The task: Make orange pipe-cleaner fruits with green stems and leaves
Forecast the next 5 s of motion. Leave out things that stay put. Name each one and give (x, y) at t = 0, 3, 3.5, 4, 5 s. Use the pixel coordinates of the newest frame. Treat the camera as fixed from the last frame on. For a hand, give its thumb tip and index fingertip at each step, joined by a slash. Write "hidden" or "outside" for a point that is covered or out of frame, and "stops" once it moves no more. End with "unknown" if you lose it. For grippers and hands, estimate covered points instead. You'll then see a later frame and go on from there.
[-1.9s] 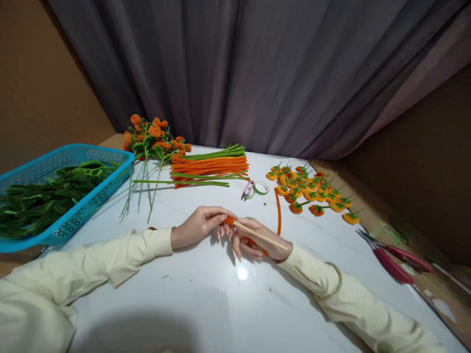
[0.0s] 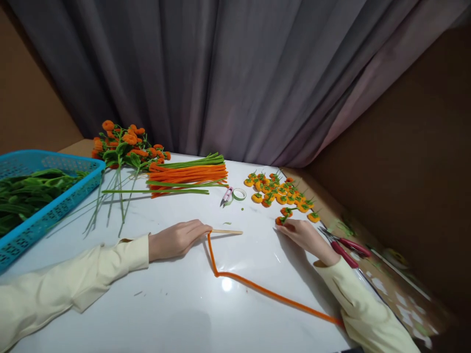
thin wooden stick: (224, 231) (221, 233) (223, 232) (222, 231) (215, 220)
orange pipe cleaner: (261, 289) (262, 297) (266, 296) (254, 289) (255, 259)
left hand: (201, 235)/(214, 231) (202, 236)/(210, 231) (199, 235)/(210, 231) (202, 230)/(210, 229) (202, 220)/(210, 219)

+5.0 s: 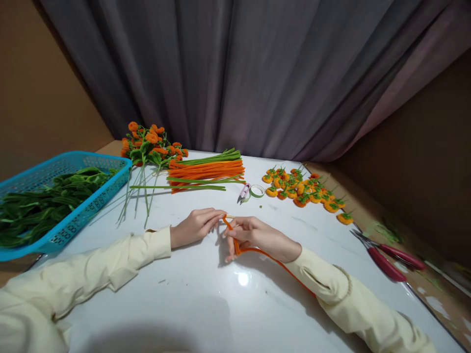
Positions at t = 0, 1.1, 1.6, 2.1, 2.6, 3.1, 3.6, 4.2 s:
thin wooden stick: (233, 218) (248, 225) (234, 222) (241, 247) (248, 236) (247, 215) stops
orange pipe cleaner: (276, 261) (265, 255) (265, 256) (268, 254) (270, 251) (262, 249) stops
left hand: (219, 217)/(227, 216) (223, 217)/(231, 214) (215, 219)/(226, 219) (221, 227)/(225, 234) (225, 220)/(224, 227) (222, 215)/(228, 211) (225, 213)/(231, 213) (224, 222)/(231, 219)
right hand: (224, 231)/(233, 236) (225, 231)/(224, 242) (226, 233)/(223, 249) (231, 230)/(240, 241) (231, 225)/(239, 236) (232, 220)/(231, 223) (229, 218)/(227, 225) (229, 220)/(227, 233)

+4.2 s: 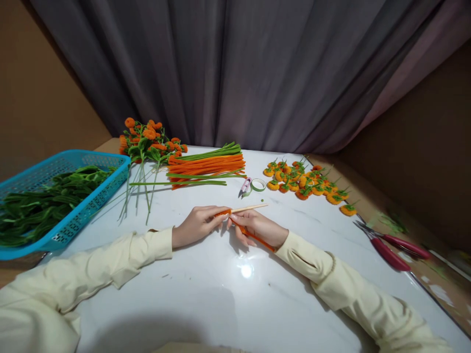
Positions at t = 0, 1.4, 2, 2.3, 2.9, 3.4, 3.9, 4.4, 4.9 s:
thin wooden stick: (244, 209) (246, 239) (247, 221) (249, 220) (245, 211) (236, 220) (234, 232) (250, 230) (244, 207)
orange pipe cleaner: (263, 242) (283, 251) (279, 256) (278, 257) (278, 258) (292, 273) (301, 262) (298, 266) (293, 276)
left hand: (225, 217)/(232, 213) (228, 226)/(227, 232) (228, 216)/(226, 223) (226, 216)/(230, 215) (221, 220)/(232, 214) (224, 226)/(231, 224) (227, 230)/(232, 235) (229, 222)/(230, 226) (227, 212)/(233, 208)
right hand: (230, 215)/(228, 227) (238, 223)/(245, 235) (232, 219)/(239, 230) (231, 221)/(235, 230) (229, 217)/(232, 234) (228, 232)/(241, 245) (233, 230)/(248, 242) (232, 225)/(245, 239) (228, 215)/(231, 229)

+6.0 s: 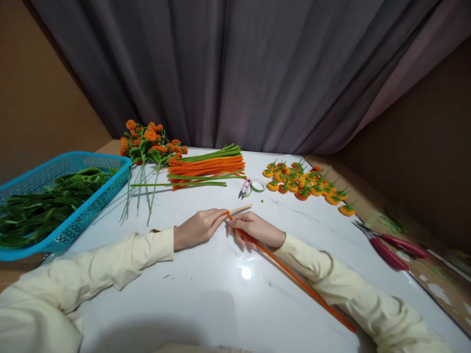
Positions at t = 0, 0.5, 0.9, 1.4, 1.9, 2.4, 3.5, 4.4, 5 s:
thin wooden stick: (238, 210) (234, 224) (247, 245) (249, 229) (244, 208) (237, 215) (248, 227) (236, 215) (242, 232)
orange pipe cleaner: (291, 275) (295, 262) (299, 265) (293, 269) (280, 273) (285, 262) (285, 258) (279, 259) (282, 246)
left hand: (224, 219)/(231, 215) (227, 225)/(234, 225) (231, 230)/(232, 238) (230, 221)/(235, 215) (226, 208)/(231, 209) (224, 212)/(229, 215) (227, 217)/(234, 212) (226, 211)/(226, 216) (225, 218)/(225, 224)
right hand: (227, 221)/(231, 234) (236, 226)/(243, 236) (237, 232)/(246, 242) (234, 222)/(244, 236) (231, 215)/(230, 230) (231, 225)/(233, 241) (235, 221)/(244, 234) (231, 225)/(234, 241) (239, 224)/(250, 235)

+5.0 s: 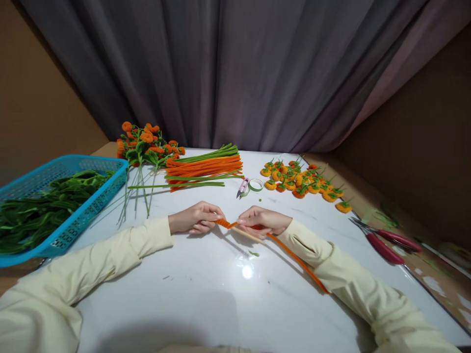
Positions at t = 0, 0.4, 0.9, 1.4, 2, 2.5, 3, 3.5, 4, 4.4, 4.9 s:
thin wooden stick: (240, 231) (243, 210) (240, 205) (233, 221) (237, 223) (242, 228) (241, 212) (237, 207) (234, 227) (238, 223) (240, 206)
orange pipe cleaner: (280, 244) (277, 250) (270, 248) (272, 240) (273, 234) (273, 233) (271, 238) (265, 244) (273, 235) (267, 234) (260, 231)
left hand: (223, 218)/(223, 224) (223, 208)/(231, 204) (218, 207)/(228, 205) (217, 212)/(225, 217) (217, 216)/(229, 219) (223, 214)/(229, 220) (222, 208)/(228, 199) (219, 205)/(226, 205) (222, 218)/(226, 223) (220, 212)/(224, 215) (221, 203)/(226, 201)
right hand: (237, 223)/(248, 233) (231, 217)/(237, 229) (229, 216)/(231, 231) (234, 220)/(241, 232) (239, 218)/(246, 229) (239, 216)/(247, 227) (234, 214)/(240, 224) (230, 213)/(231, 229) (234, 226)/(246, 235) (233, 218)/(247, 230) (235, 207)/(233, 214)

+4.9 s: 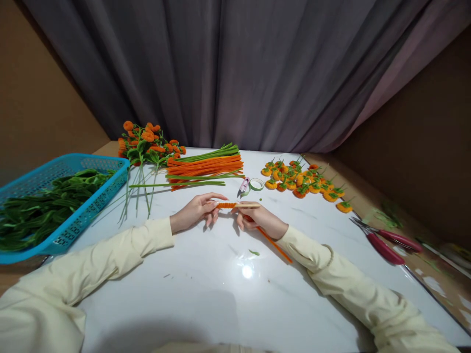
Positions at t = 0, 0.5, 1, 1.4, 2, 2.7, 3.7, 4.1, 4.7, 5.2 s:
thin wooden stick: (240, 206) (240, 206) (237, 203) (234, 216) (238, 230) (239, 224) (238, 203) (234, 213) (237, 227) (238, 209)
orange pipe cleaner: (261, 230) (258, 233) (256, 229) (263, 232) (266, 230) (262, 232) (251, 227) (251, 224) (233, 225) (231, 209)
left hand: (221, 203)/(227, 200) (223, 204)/(228, 200) (219, 202)/(224, 202) (219, 211)/(222, 216) (225, 218)/(224, 225) (221, 211)/(223, 217) (218, 205)/(226, 203) (217, 208)/(223, 211) (220, 213)/(222, 219) (219, 206)/(221, 207)
right hand: (235, 207)/(234, 213) (235, 209)/(233, 218) (231, 207)/(233, 222) (231, 221)/(241, 233) (236, 228)/(253, 234) (234, 218)/(245, 230) (234, 207)/(231, 222) (234, 218)/(239, 231) (239, 219)/(247, 230) (237, 210)/(242, 222)

